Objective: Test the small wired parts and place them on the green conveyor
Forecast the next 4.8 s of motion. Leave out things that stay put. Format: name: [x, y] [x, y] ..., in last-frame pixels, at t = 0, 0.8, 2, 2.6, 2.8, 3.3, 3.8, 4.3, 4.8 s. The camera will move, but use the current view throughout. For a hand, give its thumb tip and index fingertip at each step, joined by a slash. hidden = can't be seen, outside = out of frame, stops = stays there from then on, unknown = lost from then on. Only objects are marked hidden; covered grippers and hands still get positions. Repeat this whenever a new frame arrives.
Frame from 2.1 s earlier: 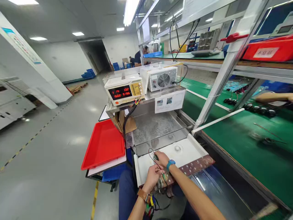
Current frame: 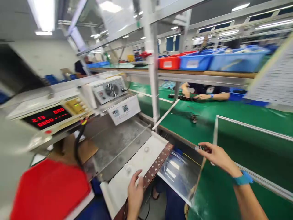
small round wired circuit part: [201, 149] [119, 179] [126, 173] [126, 173] [126, 173] [126, 173] [127, 172] [127, 174] [127, 176]
left hand: [143, 177]/[141, 172] outside [133, 181]/[133, 184] [135, 181]/[134, 186] [135, 180]/[134, 187] [135, 180]/[135, 188] [136, 179]/[135, 187] [136, 180]/[135, 189] [137, 185]/[137, 190]

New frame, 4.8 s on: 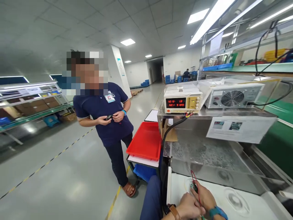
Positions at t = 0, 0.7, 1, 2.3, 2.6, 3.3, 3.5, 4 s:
small round wired circuit part: hidden hidden hidden hidden hidden outside [215, 196] [214, 209]
left hand: [204, 213]/[202, 216] [205, 209]/[200, 212] [206, 207]/[201, 210] [199, 193]/[198, 197] unknown

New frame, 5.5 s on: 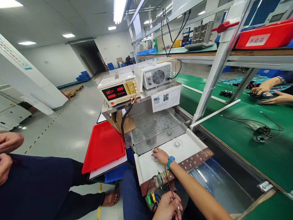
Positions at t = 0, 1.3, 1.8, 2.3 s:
left hand: [179, 198]/[178, 200] [166, 166]/[163, 165] stops
right hand: [157, 158]/[152, 156] [160, 145]/[160, 148] stops

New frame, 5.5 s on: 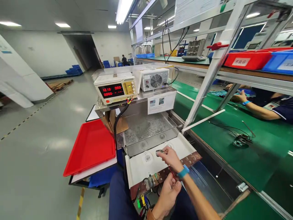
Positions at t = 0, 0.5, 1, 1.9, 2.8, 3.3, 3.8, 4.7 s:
small round wired circuit part: [160, 152] [145, 156] [148, 156] [148, 156] [149, 156] [148, 156] [147, 157] outside
left hand: [181, 181]/[182, 173] [156, 193]/[158, 197] [165, 201]/[166, 208] [153, 163]/[153, 167] [156, 168]/[155, 167] [156, 168]/[155, 168] [155, 169]/[154, 168] [153, 161]/[152, 162]
right hand: [158, 152]/[161, 152] [143, 154]/[148, 154] [149, 150]/[151, 153] [147, 159]/[148, 156] [147, 159]/[148, 155] [147, 160]/[147, 156] [147, 159]/[147, 157] [231, 141]/[234, 145]

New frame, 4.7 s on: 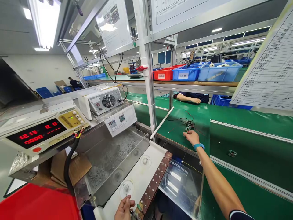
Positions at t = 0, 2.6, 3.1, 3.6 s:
small round wired circuit part: [232, 153] [232, 153] [222, 160] [212, 165]
small round wired circuit part: [188, 129] [127, 188] stops
left hand: [129, 196]/[130, 197] [135, 207]/[132, 207] [132, 203]/[131, 203] [136, 200]/[135, 200]

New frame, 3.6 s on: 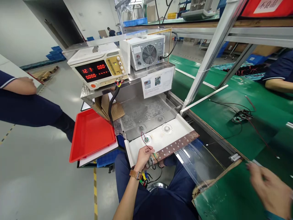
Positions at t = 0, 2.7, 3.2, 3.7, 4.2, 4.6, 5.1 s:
small round wired circuit part: [250, 166] outside hidden hidden hidden hidden hidden
small round wired circuit part: [146, 139] outside outside outside [148, 139] [145, 140] [145, 141]
right hand: [240, 163]/[237, 164] [235, 114]/[243, 111] outside outside [146, 141]/[145, 136] [144, 141]/[145, 139] [145, 144]/[145, 138]

